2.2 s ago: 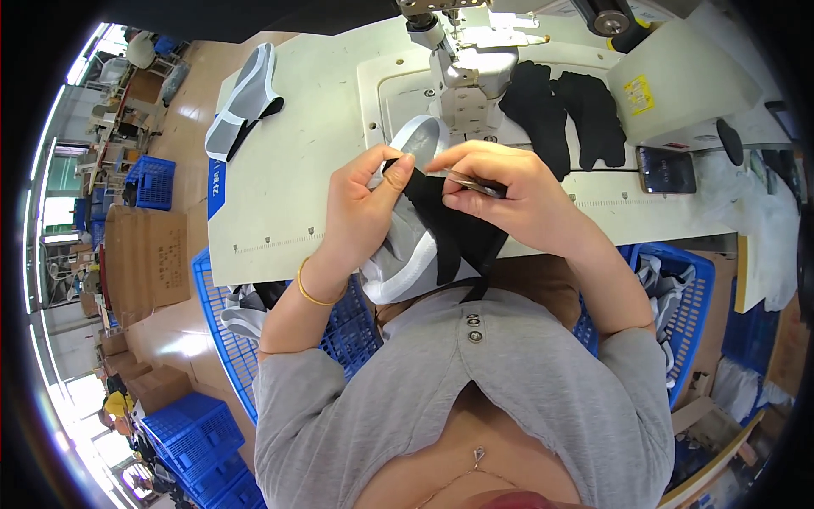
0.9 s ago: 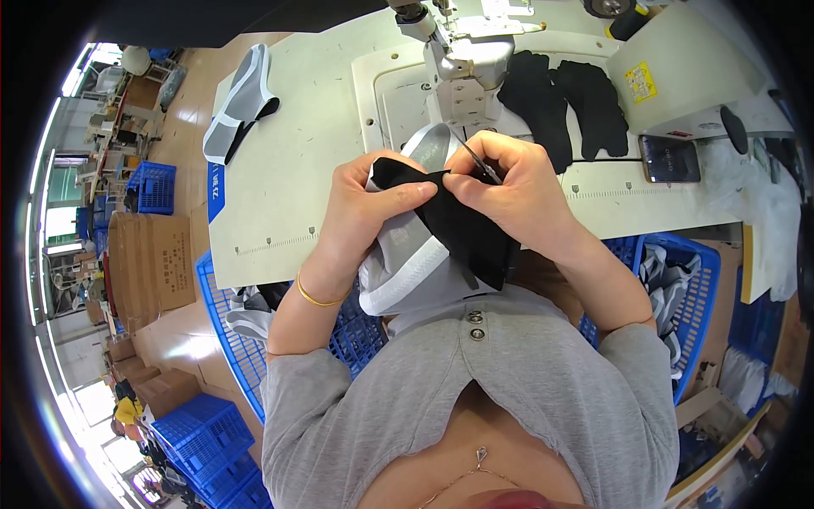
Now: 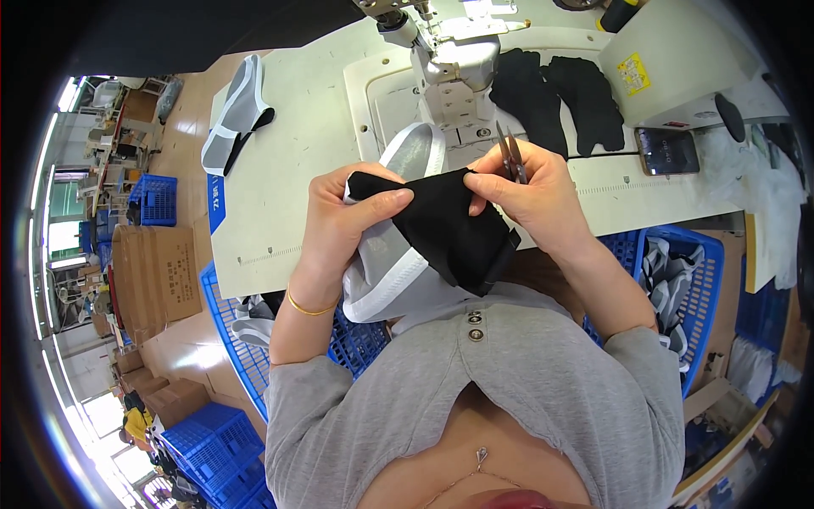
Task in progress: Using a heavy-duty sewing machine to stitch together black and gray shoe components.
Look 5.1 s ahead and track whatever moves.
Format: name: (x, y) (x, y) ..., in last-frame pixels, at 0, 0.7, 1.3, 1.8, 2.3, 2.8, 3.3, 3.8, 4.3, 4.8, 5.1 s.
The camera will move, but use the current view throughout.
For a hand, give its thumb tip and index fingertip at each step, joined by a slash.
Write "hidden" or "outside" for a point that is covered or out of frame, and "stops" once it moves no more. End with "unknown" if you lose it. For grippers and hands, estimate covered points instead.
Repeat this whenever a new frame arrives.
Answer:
gray shoe upper with black lining: (422, 232) (378, 172) (382, 116) (383, 113) (372, 107) (379, 66) (353, 68) (341, 61) stops
metal thread snips: (511, 155) (505, 157) (504, 101) (502, 101) (496, 100) (489, 100) stops
left hand: (407, 197)/(403, 192) (393, 129)/(386, 123) (370, 37)/(388, 6) outside (263, 25)/(248, 16) (378, 125)/(370, 87) (425, 125)/(428, 94) (421, 97)/(420, 75) (433, 88)/(430, 69) (427, 79)/(425, 66) (425, 102)/(430, 71)
right hand: (472, 180)/(476, 181) (464, 167)/(461, 149) (461, 105)/(455, 102) (458, 104)/(454, 102) (451, 106)/(448, 105) (448, 106)/(444, 107) (449, 105)/(435, 97) (448, 104)/(427, 86) (449, 113)/(426, 87) stops

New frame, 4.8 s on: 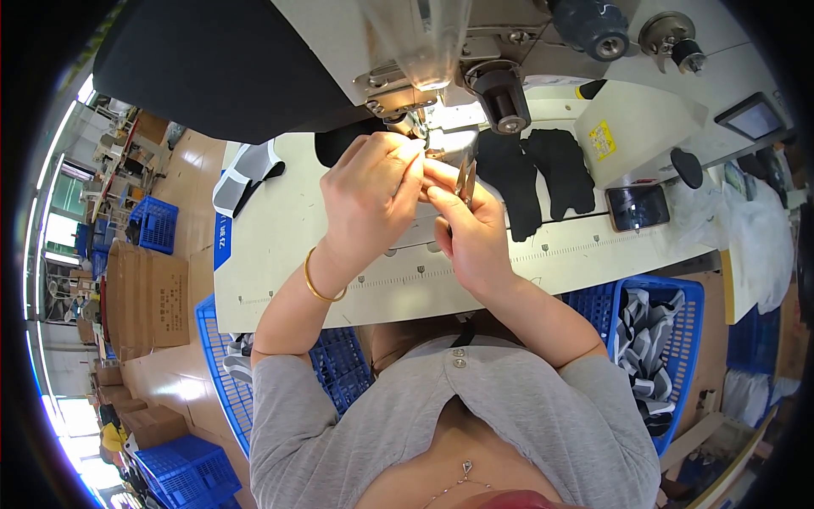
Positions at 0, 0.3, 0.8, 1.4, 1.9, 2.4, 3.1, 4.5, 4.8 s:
gray shoe upper with black lining: (346, 140) (349, 140) (349, 141) (352, 140) (387, 153) (354, 165) (395, 270) (407, 273) (416, 272)
metal thread snips: (467, 179) (465, 181) (467, 180) (463, 178) (472, 186) (440, 199) (404, 214) (457, 229) (468, 233)
left hand: (418, 161)/(417, 151) (416, 181)/(420, 156) (406, 183)/(417, 155) (402, 173)/(414, 149) (358, 143)/(371, 125) (352, 91)/(350, 82) (384, 282)/(384, 273) (378, 233)/(378, 221) (406, 244)/(385, 230)
right hand: (436, 188)/(419, 163) (433, 190)/(417, 166) (433, 193)/(417, 163) (430, 191)/(415, 162) (440, 193)/(421, 162) (418, 209)/(399, 179) (399, 244)/(385, 223) (424, 242)/(448, 248) (429, 236)/(459, 239)

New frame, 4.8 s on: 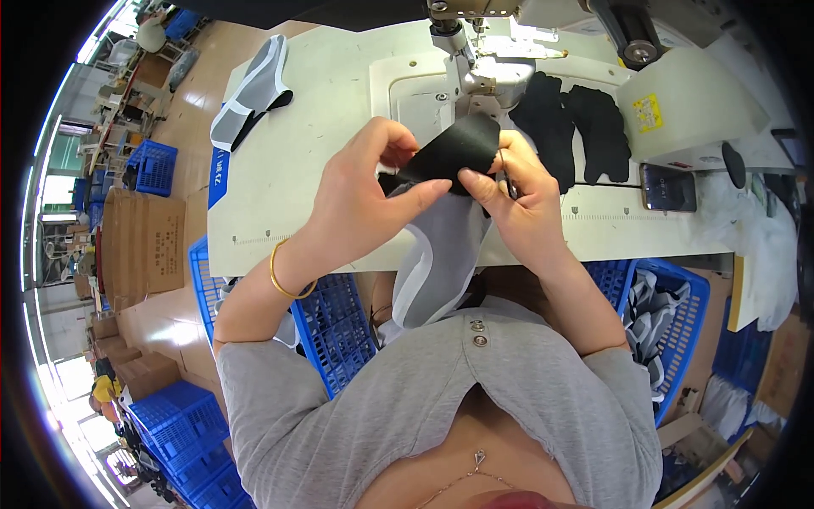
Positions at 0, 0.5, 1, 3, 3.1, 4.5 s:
metal thread snips: (507, 179) (511, 177) (513, 189) (478, 224) (478, 224) (493, 214)
left hand: (435, 183)/(412, 164) (444, 188)/(431, 196) (421, 178)/(430, 166) (400, 209)/(406, 202) (404, 208)/(411, 199) (429, 178)/(427, 169)
right hand: (463, 177)/(495, 185) (465, 171)/(503, 188) (467, 189)/(462, 180) (463, 215)/(461, 200) (464, 214)/(462, 200) (459, 204)/(460, 185)

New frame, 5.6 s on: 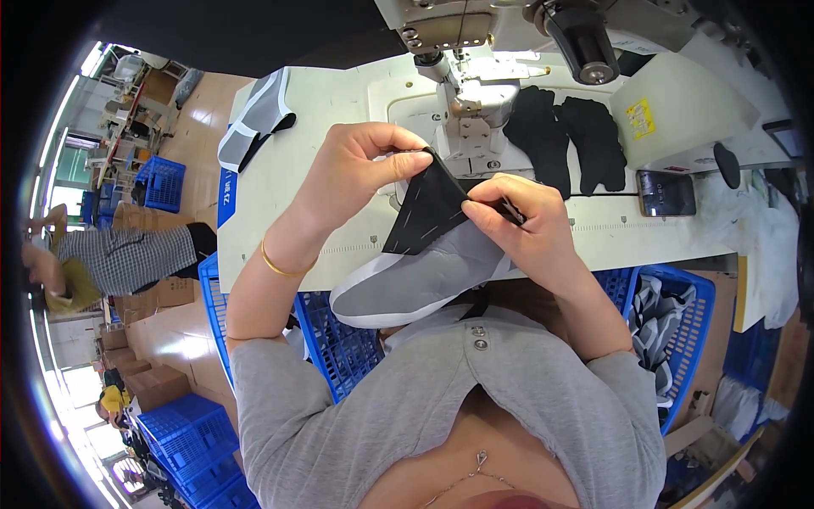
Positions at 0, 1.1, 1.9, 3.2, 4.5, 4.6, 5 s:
gray shoe upper with black lining: (426, 248) (423, 196) (385, 175) (452, 188) (448, 167) stops
metal thread snips: (510, 210) (529, 139) (521, 154) (524, 148) stops
left hand: (426, 162)/(425, 160) (432, 86)/(434, 84) (460, 177)/(462, 143) (449, 133)/(472, 102) (432, 123)/(443, 99) (437, 122)/(448, 99) (446, 129)/(458, 106)
right hand: (470, 210)/(476, 204) (483, 140)/(484, 145) (478, 146)/(472, 148) stops

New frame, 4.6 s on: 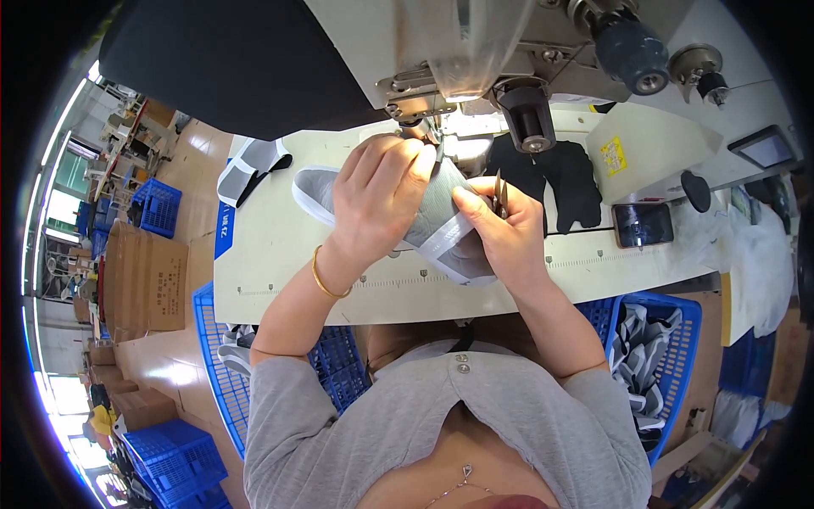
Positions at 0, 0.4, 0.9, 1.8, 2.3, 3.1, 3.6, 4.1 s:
gray shoe upper with black lining: (430, 214) (433, 213) (437, 211) (425, 213) (386, 247) (460, 310) (459, 308) (457, 277)
metal thread snips: (500, 196) (501, 195) hidden hidden hidden (462, 287) (481, 287) (467, 279)
left hand: (420, 173)/(430, 152) (428, 179)/(439, 158) (428, 184)/(433, 158) (432, 193)/(430, 168) (381, 178)/(365, 178) (430, 253)/(433, 255) (443, 250)/(435, 250) (441, 240)/(429, 238)

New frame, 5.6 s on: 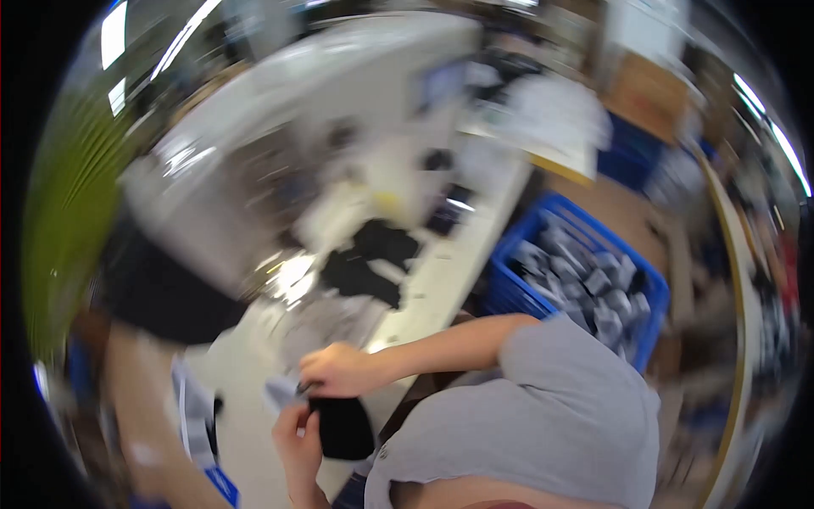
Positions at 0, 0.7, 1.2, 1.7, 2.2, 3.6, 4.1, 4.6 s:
gray shoe upper with black lining: (333, 420) (393, 358) (374, 357) (387, 356) (403, 356) (358, 416) (319, 432) (306, 420)
metal thread snips: (307, 387) hidden hidden hidden hidden hidden (323, 394) (309, 371)
left hand: (313, 415)/(309, 411) (372, 338)/(370, 338) (335, 374)/(334, 374) (386, 335)/(384, 336) (415, 302)/(412, 303) (364, 394)/(358, 389) (320, 408)/(315, 406) (320, 407)/(312, 403)
right hand: (314, 391)/(312, 382) (452, 444)/(422, 464) (445, 435)/(428, 451) (427, 419)/(410, 431) (439, 405)/(419, 417) (511, 284)/(517, 282) (316, 393)/(299, 394) (307, 386)/(302, 386)

